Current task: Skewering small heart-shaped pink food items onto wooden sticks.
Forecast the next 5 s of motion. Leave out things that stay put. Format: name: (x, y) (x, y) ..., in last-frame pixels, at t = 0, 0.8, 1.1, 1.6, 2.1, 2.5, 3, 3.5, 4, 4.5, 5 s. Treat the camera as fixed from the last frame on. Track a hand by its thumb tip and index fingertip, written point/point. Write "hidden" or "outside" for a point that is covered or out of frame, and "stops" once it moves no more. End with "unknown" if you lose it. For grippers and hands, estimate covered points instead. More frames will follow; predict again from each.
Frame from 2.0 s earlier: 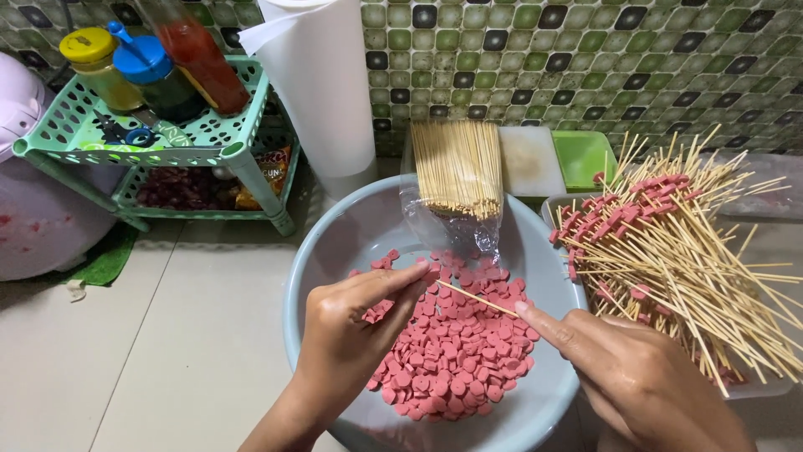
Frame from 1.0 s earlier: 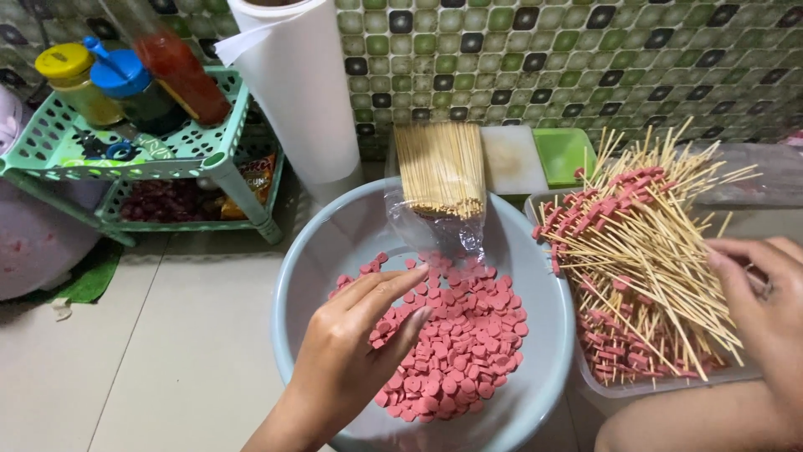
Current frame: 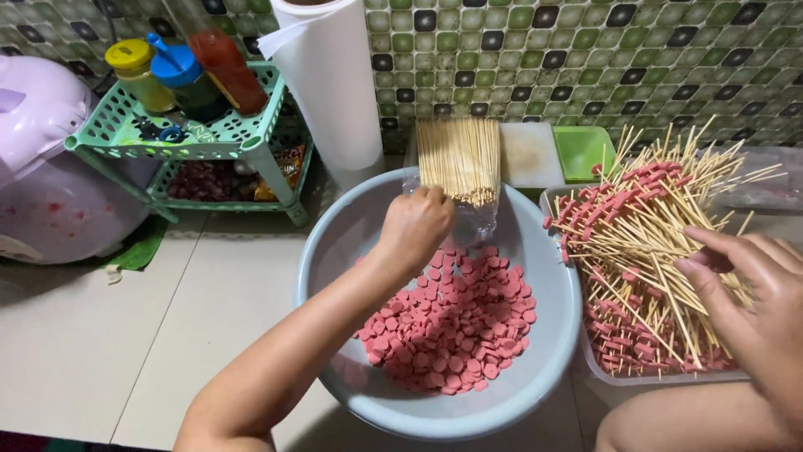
wooden skewer: hidden hidden hidden hidden (528, 287) (570, 267) (574, 254) (566, 256) (563, 249) (494, 285) (482, 284)
pink heart-shaped food piece: hidden hidden hidden hidden hidden hidden hidden hidden (458, 304) (427, 251) (427, 258)
left hand: (428, 212)/(432, 219) (423, 198)/(424, 211) (423, 191)/(422, 209) (430, 194)/(431, 207) (571, 358)/(552, 361) (508, 378)/(505, 375) (420, 365)/(429, 328) (439, 336)/(442, 322) (457, 313)/(444, 314) (421, 259)/(433, 236) (423, 266)/(429, 241)
right hand: (682, 262)/(685, 229) (666, 283)/(663, 242) (661, 282)/(658, 241) (656, 286)/(652, 244) (645, 338)/(605, 272) (603, 351)/(556, 310) (620, 342)/(571, 296) (627, 336)/(569, 299) (636, 338)/(575, 276) (586, 355)/(542, 299) (568, 350)/(522, 297)

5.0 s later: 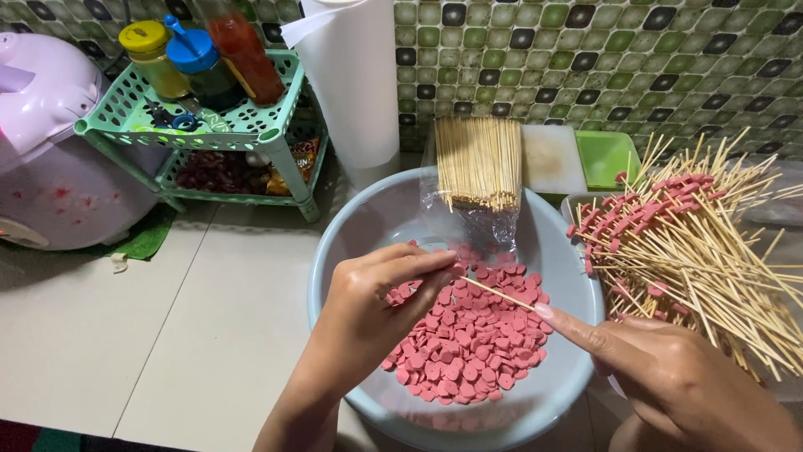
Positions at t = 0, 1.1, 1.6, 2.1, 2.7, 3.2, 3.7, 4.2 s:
wooden skewer: (504, 296) (654, 262) (732, 246) hidden hidden hidden hidden hidden
wooden skewer: hidden hidden hidden hidden hidden (515, 218) (617, 309) (643, 292)
pink heart-shaped food piece: (457, 270) (590, 230) (670, 205) hidden hidden hidden hidden hidden
left hand: (451, 278)/(459, 253) (475, 313)/(468, 273) (476, 310)/(459, 283) (462, 234)/(461, 238) (450, 199)/(452, 218) (528, 239)/(520, 240) (586, 419)/(599, 415) (441, 386)/(468, 336)
right hand: (595, 371)/(548, 312) (707, 308)/(703, 297) outside/(785, 260) (797, 290)/(787, 250) (763, 283)/(788, 244) (743, 300)/(733, 253) (617, 371)/(598, 354) (651, 364)/(630, 338)

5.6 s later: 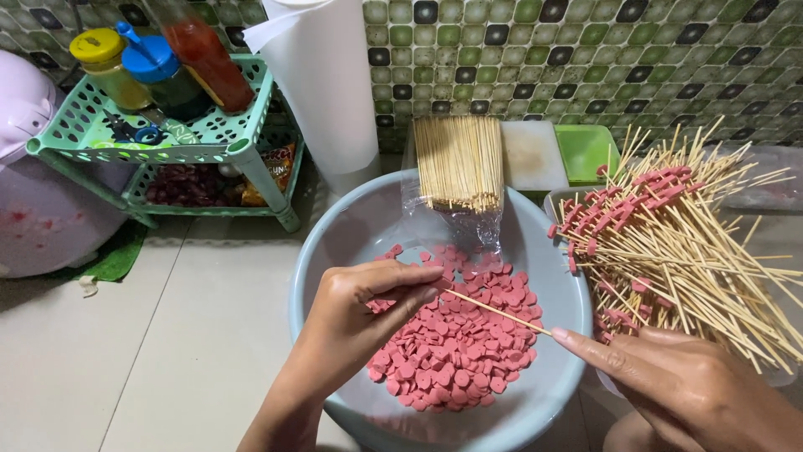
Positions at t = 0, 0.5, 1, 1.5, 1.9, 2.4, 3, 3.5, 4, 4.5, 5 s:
wooden skewer: (502, 313) (510, 330) (520, 332) (715, 241) (695, 242) (698, 238) hidden hidden hidden hidden hidden
wooden skewer: hidden hidden hidden hidden hidden hidden hidden (529, 262) (576, 297) (577, 263) (563, 258)
pink heart-shaped food piece: (440, 284) (456, 307) (464, 311) (672, 192) (645, 200) hidden hidden hidden hidden hidden hidden
left hand: (435, 300)/(446, 274) (456, 327)/(452, 300) (456, 322)/(465, 299) (456, 319)/(459, 288) (460, 318)/(462, 289) (462, 307)/(456, 285) (437, 206)/(438, 223) (573, 316)/(550, 317) (518, 410)/(513, 408) (445, 371)/(456, 353) (450, 335)/(456, 332)
right hand: (619, 386)/(557, 331) (623, 398)/(561, 345) (636, 399)/(573, 344) (747, 294)/(744, 283) (742, 282)/(752, 280) (732, 284)/(747, 260) (767, 290)/(786, 252) (714, 347)/(664, 279) (576, 359)/(574, 345) (627, 353)/(606, 327) (658, 345)/(616, 313)

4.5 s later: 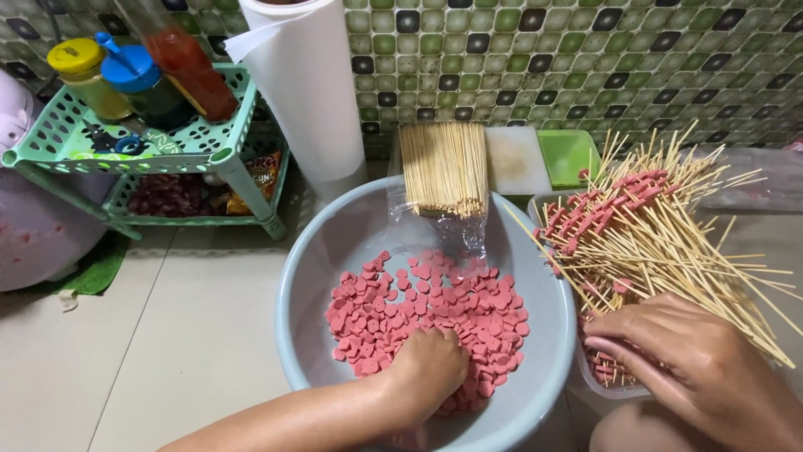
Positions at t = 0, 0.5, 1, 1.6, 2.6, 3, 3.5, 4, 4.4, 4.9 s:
wooden skewer: (558, 269) (545, 264) (502, 318) (495, 320) (508, 342) (670, 254) (688, 246) hidden hidden hidden
pink heart-shaped food piece: hidden hidden (431, 288) (428, 292) (451, 323) (614, 212) (635, 204) hidden hidden hidden
left hand: (434, 378)/(445, 359) (438, 342)/(443, 339) (425, 297)/(434, 295) (425, 301)/(435, 295) (439, 329)/(446, 308) (440, 330)/(444, 286) (439, 332)/(442, 291) (430, 310)/(427, 283) (384, 234)/(402, 242) (388, 237)/(405, 251)
right hand: (608, 356)/(587, 331) (637, 348)/(596, 317) (614, 387)/(560, 332) (602, 387)/(551, 332) (661, 436)/(557, 346) (722, 295)/(722, 291) (738, 280)/(739, 278) (747, 276)/(751, 249) (688, 311)/(684, 267) (667, 324)/(657, 277)

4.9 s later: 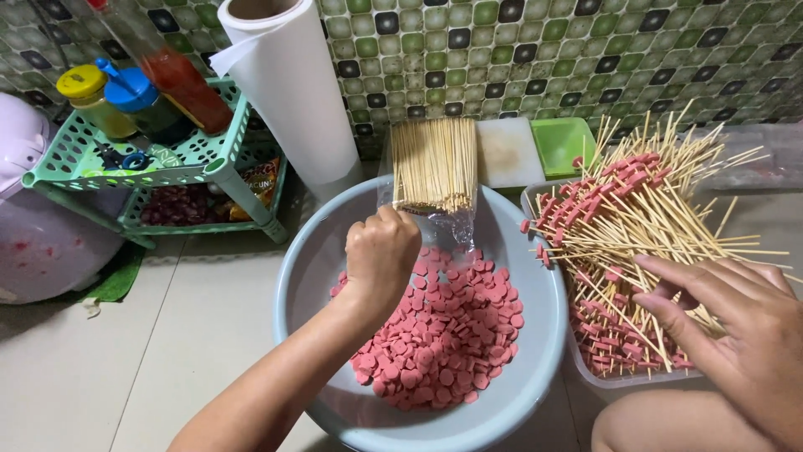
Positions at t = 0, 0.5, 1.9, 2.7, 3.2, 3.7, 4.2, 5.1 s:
wooden skewer: (397, 188) (411, 217) (539, 254) (488, 274) (478, 309) (483, 313) (479, 310) (489, 320)
pink heart-shaped food piece: hidden hidden hidden hidden (400, 281) (404, 286) (411, 284) (421, 298)
left hand: (378, 233)/(395, 246) (397, 244)/(411, 271) (416, 371)/(433, 342) (394, 305)/(407, 297) (399, 294)/(412, 270) (403, 297)/(407, 274) (401, 298)/(401, 268) (399, 296)/(406, 285)
right hand: (646, 308)/(636, 261) (644, 320)/(630, 269) (621, 348)/(577, 308) (604, 356)/(550, 314) (583, 357)/(540, 313) (589, 367)/(542, 320) (577, 372)/(531, 317) (589, 369)/(541, 322)

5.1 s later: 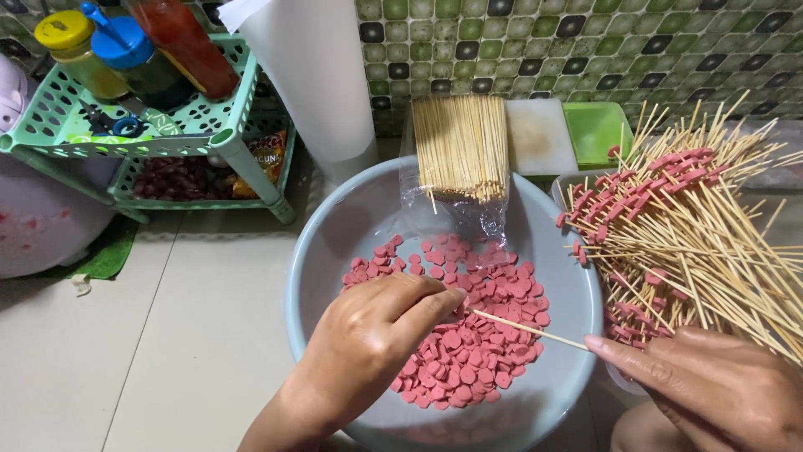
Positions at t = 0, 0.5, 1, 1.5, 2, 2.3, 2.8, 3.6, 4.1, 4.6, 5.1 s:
wooden skewer: (533, 330) (618, 303) (749, 236) (740, 236) hidden hidden hidden hidden hidden hidden hidden
wooden skewer: (433, 202) (433, 202) (433, 202) (433, 202) (433, 202) (433, 202) (433, 202) (478, 223) (575, 370) (540, 271) (502, 310)
pink heart-shaped food piece: (463, 305) (532, 261) (685, 179) (677, 178) hidden hidden hidden hidden hidden hidden hidden
pink heart-shaped food piece: hidden hidden hidden hidden hidden hidden hidden hidden hidden (445, 287) (430, 270)
left hand: (442, 304)/(452, 293) (444, 305)/(450, 277) (376, 305)/(411, 301) (379, 310)/(416, 281) (402, 305)/(421, 284) (373, 303)/(414, 287) (419, 256)/(429, 238) (511, 276)/(494, 266) outside (422, 302)/(459, 276) (424, 276)/(435, 244)
right hand: (652, 393)/(595, 337) (709, 349)/(692, 335) outside (798, 288)/outside outside (790, 270)/(798, 246) (659, 329)/(660, 281) (624, 331)/(588, 275) (612, 438)/(543, 402) (660, 367)/(609, 310) (625, 384)/(569, 333)

